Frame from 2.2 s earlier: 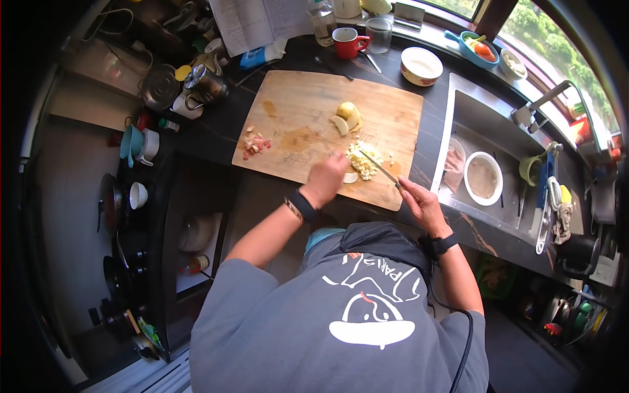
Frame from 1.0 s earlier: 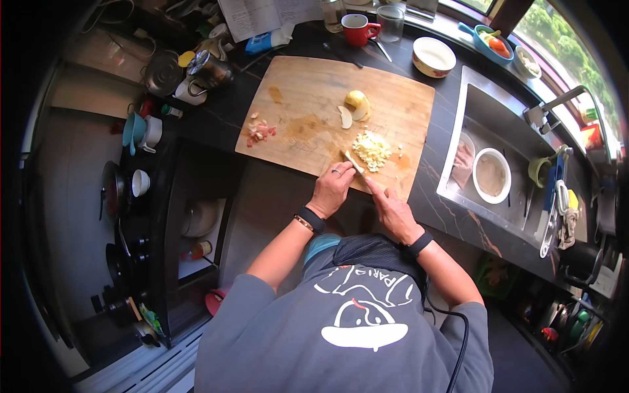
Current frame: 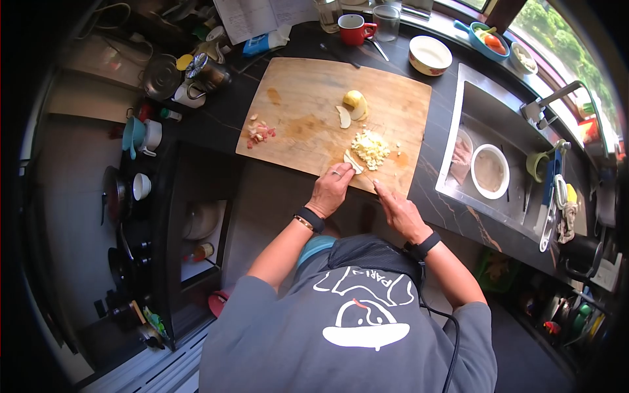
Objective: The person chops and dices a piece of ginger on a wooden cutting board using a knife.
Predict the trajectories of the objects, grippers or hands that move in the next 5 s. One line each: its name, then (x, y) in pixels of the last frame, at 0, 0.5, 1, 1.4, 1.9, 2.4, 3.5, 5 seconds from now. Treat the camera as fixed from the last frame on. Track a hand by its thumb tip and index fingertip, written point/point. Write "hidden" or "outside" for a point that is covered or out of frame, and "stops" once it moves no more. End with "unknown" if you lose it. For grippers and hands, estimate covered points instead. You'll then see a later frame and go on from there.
kitchen knife: (374, 184) (363, 176) (392, 210) (363, 182) (368, 189) (373, 193) (398, 211) (359, 169)
right hand: (383, 202)/(375, 181) (374, 202)/(368, 180) (407, 238)/(400, 217) (372, 202)/(366, 181) (380, 217)/(375, 196) (387, 220)/(381, 198) (407, 241)/(407, 221) (371, 194)/(364, 173)

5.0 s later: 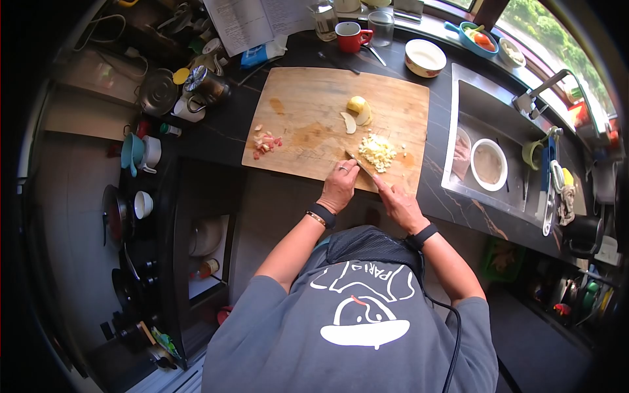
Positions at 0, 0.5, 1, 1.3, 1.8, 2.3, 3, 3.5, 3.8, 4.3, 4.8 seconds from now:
kitchen knife: (369, 172) (389, 193) (372, 177) (368, 173) (389, 192) (365, 173) (381, 190) (364, 174) (381, 193) (375, 186) (364, 178)
right hand: (382, 196)/(374, 176) (404, 220)/(397, 199) (385, 198)/(377, 178) (381, 198)/(374, 177) (404, 217)/(396, 195) (378, 198)/(371, 179) (393, 212)/(387, 193) (375, 199)/(370, 179) (398, 222)/(390, 201) (383, 207)/(379, 187) (373, 202)/(369, 182)

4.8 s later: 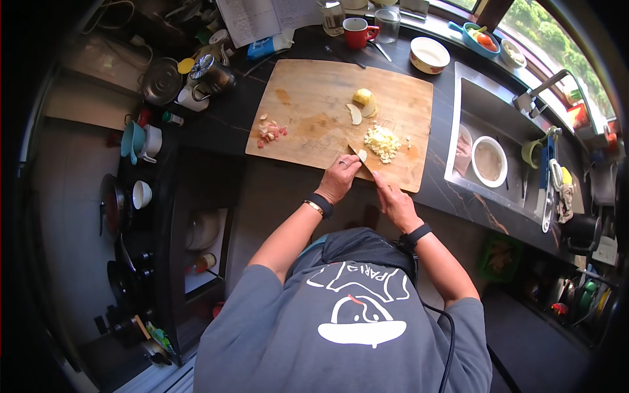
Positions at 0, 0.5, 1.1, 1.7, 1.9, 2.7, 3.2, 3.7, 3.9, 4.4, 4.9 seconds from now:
kitchen knife: (370, 168) (394, 194) (363, 164) (396, 200) (395, 190) (374, 183) (388, 192) (362, 169) (370, 178) (393, 190) (361, 173)
right hand: (378, 192)/(375, 171) (405, 220)/(400, 199) (372, 187)/(368, 167) (408, 224)/(404, 204) (407, 214)/(404, 194) (384, 207)/(380, 186) (398, 217)/(394, 197) (370, 191)/(366, 171) (379, 202)/(375, 182) (405, 216)/(404, 196) (369, 191)/(365, 173)

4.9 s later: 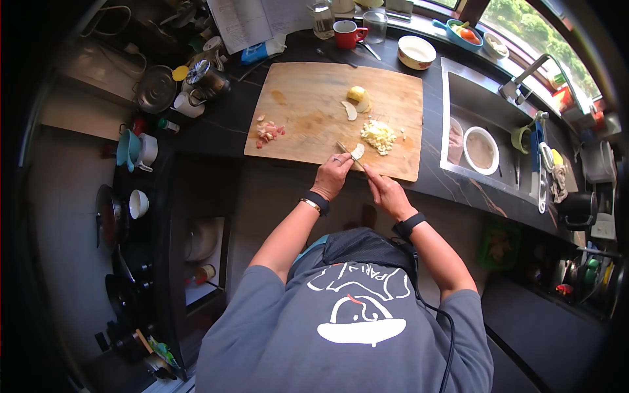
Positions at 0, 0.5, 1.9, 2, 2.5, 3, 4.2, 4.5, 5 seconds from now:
kitchen knife: (361, 165) (357, 162) (364, 172) (371, 178) (369, 175) (358, 168) (357, 170) (384, 195) (362, 176)
right hand: (369, 183)/(364, 165) (367, 183)/(362, 164) (376, 195)/(370, 175) (382, 200)/(376, 181) (379, 195)/(373, 175) (370, 191)/(364, 172) (370, 193)/(362, 173) (397, 217)/(390, 198) (375, 197)/(367, 178)

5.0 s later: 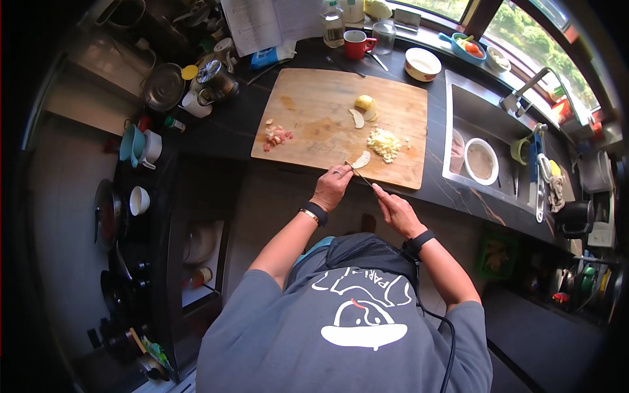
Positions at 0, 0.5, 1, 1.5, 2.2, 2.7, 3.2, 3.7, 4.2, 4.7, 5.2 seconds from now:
kitchen knife: (369, 183) (372, 176) (398, 154) (394, 162) (393, 156) (389, 168) (378, 165) (403, 185) (384, 169) (390, 179) (390, 174)
curved ginger slice: (358, 119) (358, 119) (358, 119) (354, 114) (373, 158) stops
left hand: (348, 178)/(351, 171) (358, 175)/(360, 170) (356, 140)/(353, 140) (358, 119)/(349, 112) (362, 162)/(369, 157) (370, 168)/(371, 163) (368, 167)/(370, 163) (366, 168)/(369, 162) stops
right hand: (380, 203)/(373, 184) (383, 195)/(378, 179) (408, 177)/(405, 160) (406, 180)/(402, 163) (405, 173)/(401, 159) (398, 186)/(393, 167) (390, 185)/(383, 166) (416, 208)/(410, 190) (390, 188)/(386, 168) (402, 202)/(399, 182) (398, 192)/(394, 173)

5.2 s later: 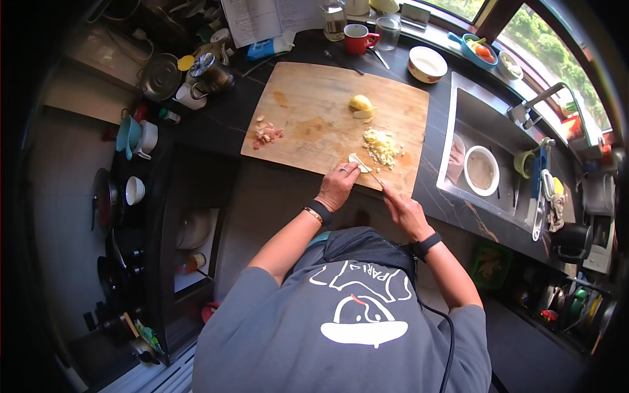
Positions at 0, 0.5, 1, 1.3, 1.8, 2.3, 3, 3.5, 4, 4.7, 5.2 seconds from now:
kitchen knife: (378, 182) (365, 173) (395, 198) (371, 179) (375, 185) (381, 188) (381, 194) (373, 184) (375, 187) (393, 167) (386, 173)
right hand: (386, 202)/(382, 182) (376, 196)/(372, 176) (406, 224)/(404, 204) (378, 196)/(373, 178) (385, 209)/(382, 190) (391, 213)/(388, 192) (394, 220)/(389, 201) (384, 202)/(380, 185) (384, 205)/(381, 188) (399, 188)/(400, 171) (394, 191)/(394, 174)

